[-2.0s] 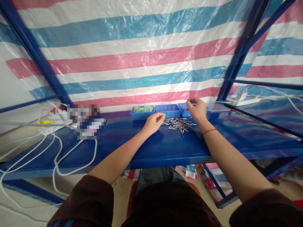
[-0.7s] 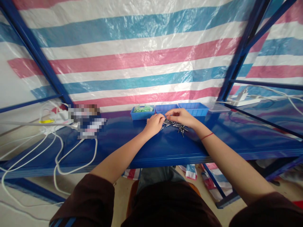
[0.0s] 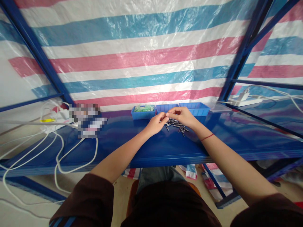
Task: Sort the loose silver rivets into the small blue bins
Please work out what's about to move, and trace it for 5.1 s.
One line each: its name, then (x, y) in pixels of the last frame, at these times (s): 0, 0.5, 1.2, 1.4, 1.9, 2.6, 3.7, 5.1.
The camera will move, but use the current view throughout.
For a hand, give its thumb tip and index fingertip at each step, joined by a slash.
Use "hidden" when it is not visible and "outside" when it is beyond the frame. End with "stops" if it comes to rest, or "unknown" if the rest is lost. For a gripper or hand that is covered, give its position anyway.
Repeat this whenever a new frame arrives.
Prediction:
silver rivet: hidden hidden hidden hidden (168, 121) (167, 117) (183, 106) hidden
left hand: (168, 118)/(168, 118) (165, 115)/(164, 115) (171, 128)/(171, 129) (172, 131)/(171, 130) (168, 125)/(169, 124) (168, 119)/(168, 120) (168, 124)/(167, 124) (168, 117)/(168, 118)
right hand: (166, 116)/(167, 116) (167, 116)/(165, 117) (191, 103)/(188, 105) (185, 104)/(183, 106) (171, 114)/(171, 117) (166, 117)/(167, 117) (186, 104)/(182, 107) (166, 114)/(165, 116)

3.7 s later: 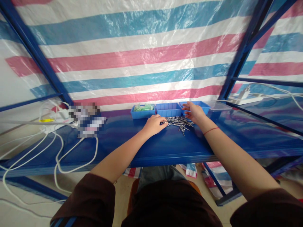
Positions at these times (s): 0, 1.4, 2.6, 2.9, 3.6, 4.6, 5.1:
silver rivet: hidden (165, 114) (181, 105) hidden hidden hidden hidden
left hand: (168, 124)/(167, 123) (168, 116)/(167, 117) (168, 125)/(169, 126) (167, 125)/(166, 125) (164, 116)/(166, 118) (165, 115)/(164, 112) (166, 125)/(166, 125)
right hand: (186, 103)/(182, 106) (166, 113)/(165, 115) (183, 104)/(181, 106) (178, 107)/(177, 109) (168, 115)/(166, 116) (169, 111)/(170, 114) (189, 103)/(186, 106)

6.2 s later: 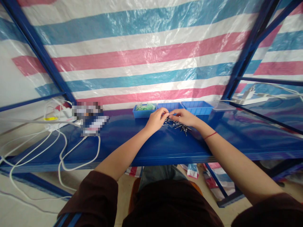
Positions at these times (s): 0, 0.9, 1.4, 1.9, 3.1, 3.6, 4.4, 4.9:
silver rivet: (169, 115) (170, 115) (169, 111) (183, 105) hidden hidden hidden hidden
silver rivet: hidden hidden hidden hidden hidden (169, 112) (168, 112) (187, 103)
left hand: (168, 114)/(168, 114) (171, 117)/(170, 118) (167, 113)/(165, 111) (170, 125)/(171, 125) (169, 120)/(170, 121) (168, 114)/(168, 112) (168, 114)/(168, 114) (164, 120)/(163, 122)
right hand: (170, 117)/(168, 118) (169, 114)/(170, 115) (171, 112)/(172, 114) (187, 101)/(182, 106) (173, 108)/(172, 113) (169, 112)/(169, 113) (170, 112)/(169, 114) (185, 104)/(184, 106)

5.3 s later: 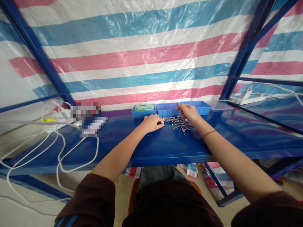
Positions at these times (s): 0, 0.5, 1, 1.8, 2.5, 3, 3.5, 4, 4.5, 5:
pile of silver rivets: (178, 123) (178, 123) (178, 123) (178, 123) (178, 123) (168, 122) (165, 122) (170, 124) stops
silver rivet: hidden (165, 114) (167, 114) (183, 106) hidden hidden hidden hidden hidden hidden
left hand: (163, 125)/(163, 126) (165, 114)/(166, 117) (168, 116)/(169, 117) (163, 122)/(162, 120) (164, 126)/(165, 124) (158, 134)/(156, 122) (167, 124)/(165, 118) (166, 117)/(165, 112) (165, 116)/(164, 113) (163, 115)/(161, 114)
right hand: (179, 105)/(177, 109) (166, 114)/(165, 114) (166, 113)/(167, 113) (182, 104)/(182, 108) (173, 108)/(173, 114) (176, 130)/(176, 118) (167, 123)/(165, 122) (166, 114)/(163, 109) (163, 112)/(164, 112) (165, 114)/(165, 115)

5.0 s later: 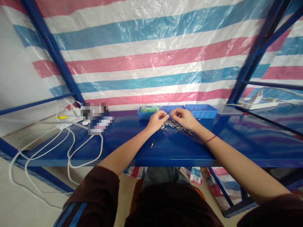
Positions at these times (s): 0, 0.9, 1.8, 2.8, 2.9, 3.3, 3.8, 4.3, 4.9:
silver rivet: (152, 144) (146, 136) (161, 116) (167, 114) (165, 114) (167, 113) (177, 110) hidden hidden
silver rivet: hidden hidden hidden hidden hidden (133, 133) hidden hidden (140, 139)
left hand: (169, 117)/(167, 116) (147, 101)/(153, 103) (161, 111)/(163, 115) (168, 117)/(170, 118) (167, 116)/(169, 116) (165, 113)/(165, 112) (157, 105)/(159, 105) (146, 101)/(152, 102) (147, 100)/(152, 102)
right hand: (170, 116)/(171, 117) (152, 136)/(148, 135) (163, 117)/(162, 119) (167, 113)/(166, 113) (166, 113)/(165, 113) (169, 115)/(169, 118) (177, 109)/(173, 114) (148, 138)/(145, 139) (144, 139)/(143, 142)

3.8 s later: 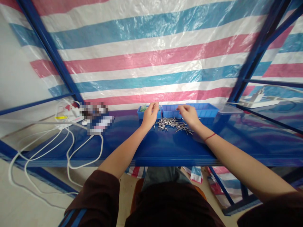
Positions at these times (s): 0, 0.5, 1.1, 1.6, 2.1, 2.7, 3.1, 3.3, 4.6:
silver rivet: hidden hidden (141, 139) (139, 140) (165, 112) (167, 113) (167, 112) (172, 109) hidden
left hand: (157, 104)/(159, 104) (146, 100)/(152, 102) (147, 99)/(152, 102) (146, 99)/(152, 102) (164, 114)/(165, 112) (168, 115)/(169, 118) (165, 112)/(164, 113) (165, 113)/(164, 112) (168, 119)/(168, 121)
right hand: (177, 108)/(174, 113) (148, 137)/(145, 138) (144, 138)/(143, 141) (140, 140)/(139, 141) (166, 112)/(165, 114) (167, 110)/(167, 111) (169, 113)/(168, 115) (173, 109)/(173, 113) (171, 118)/(170, 119)

